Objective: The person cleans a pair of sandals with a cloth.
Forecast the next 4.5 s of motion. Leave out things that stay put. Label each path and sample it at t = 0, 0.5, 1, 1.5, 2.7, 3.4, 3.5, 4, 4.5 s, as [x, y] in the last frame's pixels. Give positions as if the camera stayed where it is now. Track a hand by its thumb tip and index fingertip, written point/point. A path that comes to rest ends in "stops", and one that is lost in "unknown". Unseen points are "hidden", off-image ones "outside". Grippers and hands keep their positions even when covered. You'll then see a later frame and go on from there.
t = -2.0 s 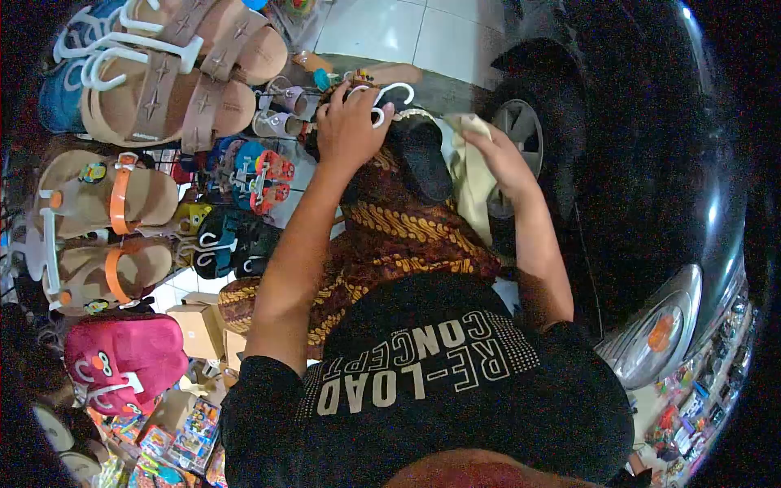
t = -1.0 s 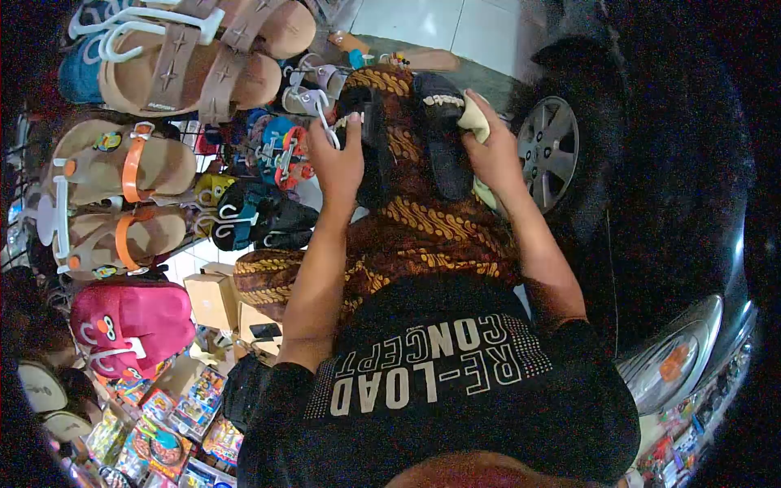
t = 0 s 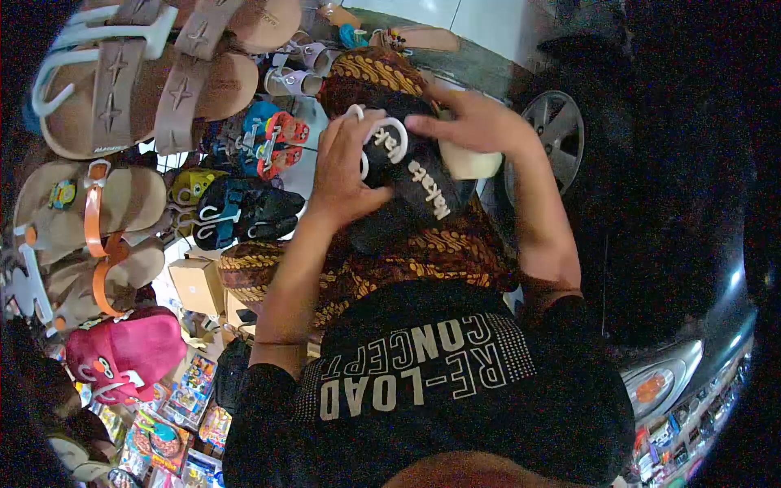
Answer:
black Nakata slide sandal: [376, 149] [398, 156] [376, 164] [372, 173] [310, 180] [292, 160] [280, 162] [280, 189] [291, 198]
black Nakata slide sandal: [415, 201] [431, 209] [420, 218] [409, 225] [318, 233] [318, 218] [313, 219] [337, 236] [340, 260]
white plastic sandal hanger: [376, 140] [391, 140] [360, 144] [368, 114] [323, 162] [357, 123] [357, 149] [297, 265] [298, 235]
pale yellow cloth: [470, 156] [478, 159] [357, 177] stops
left hand: [390, 178]/[378, 114] [400, 184]/[393, 127] [396, 195]/[320, 123] [350, 207]/[360, 189] [287, 232]/[293, 225] [270, 221]/[269, 213] [263, 224]/[261, 216] [269, 228]/[245, 211] [272, 235]/[259, 227]
right hand: [415, 121]/[425, 102] [425, 132]/[446, 130] [419, 123]/[430, 130] [430, 134]/[440, 141] [378, 178]/[360, 158] [437, 168]/[433, 188] [469, 123]/[472, 177] [333, 221]/[363, 213] [340, 186]/[355, 165]

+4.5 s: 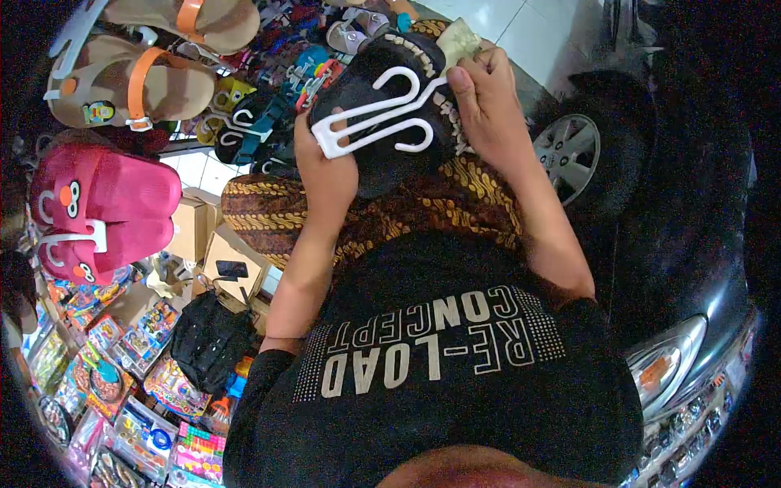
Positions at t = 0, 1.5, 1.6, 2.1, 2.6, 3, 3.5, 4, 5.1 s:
black Nakata slide sandal: [376, 88] [418, 36] [421, 36] [426, 82] [421, 98] [415, 104] [348, 108] [316, 129] [370, 28]
black Nakata slide sandal: [409, 155] [463, 153] [461, 153] [487, 138] [445, 159] [433, 168] [395, 163] [337, 138] [358, 41]
white plastic sandal hanger: [376, 118] [426, 102] [429, 103] [480, 99] [445, 122] [440, 131] [398, 134] hidden [369, 25]
left hand: [344, 115]/[325, 112] [432, 87]/[415, 71] [433, 89]/[417, 70] [410, 132]/[390, 98] [375, 126]/[398, 128] [373, 114]/[386, 120] [321, 129]/[314, 124] [346, 117]/[312, 96] [386, 48]/[359, 30]
right hand: [444, 76]/[451, 74] [514, 22]/[504, 46] [522, 26]/[501, 38] [559, 46]/[545, 63] [523, 89]/[512, 107] [495, 112]/[500, 125] [450, 96]/[460, 105] [375, 100]/[361, 90] outside

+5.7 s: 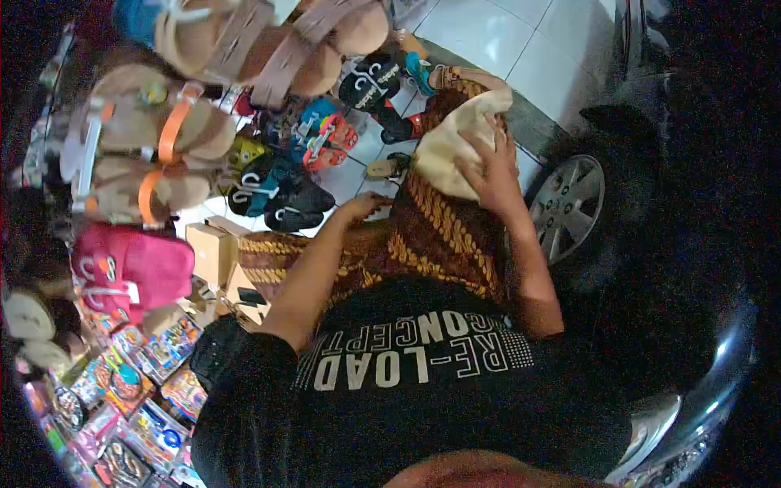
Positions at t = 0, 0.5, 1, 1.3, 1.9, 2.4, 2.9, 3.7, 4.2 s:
pale yellow cloth: [459, 144] [551, 93] [551, 95] [532, 146] [524, 169] stops
beige sandal with black strap: hidden hidden hidden hidden hidden [571, 93] [507, 86] [462, 49] [471, 44]
beige sandal with black strap: [389, 167] [389, 167] [389, 167] hidden hidden hidden [409, 164] [390, 169] [409, 177]
left hand: [386, 202]/[390, 202] [359, 187]/[358, 196] [366, 189]/[368, 199] [389, 177]/[387, 185] [385, 174]/[382, 182] [411, 179]/[406, 182] [416, 166]/[411, 167] [417, 157]/[413, 158] [418, 155]/[413, 158]
right hand: [458, 165]/[466, 133] [570, 97]/[566, 93] [560, 94]/[555, 96] [534, 140]/[544, 150] [472, 141]/[487, 132] [582, 89]/[594, 82] [506, 60]/[507, 47] [451, 76]/[446, 71] [459, 68]/[457, 69]

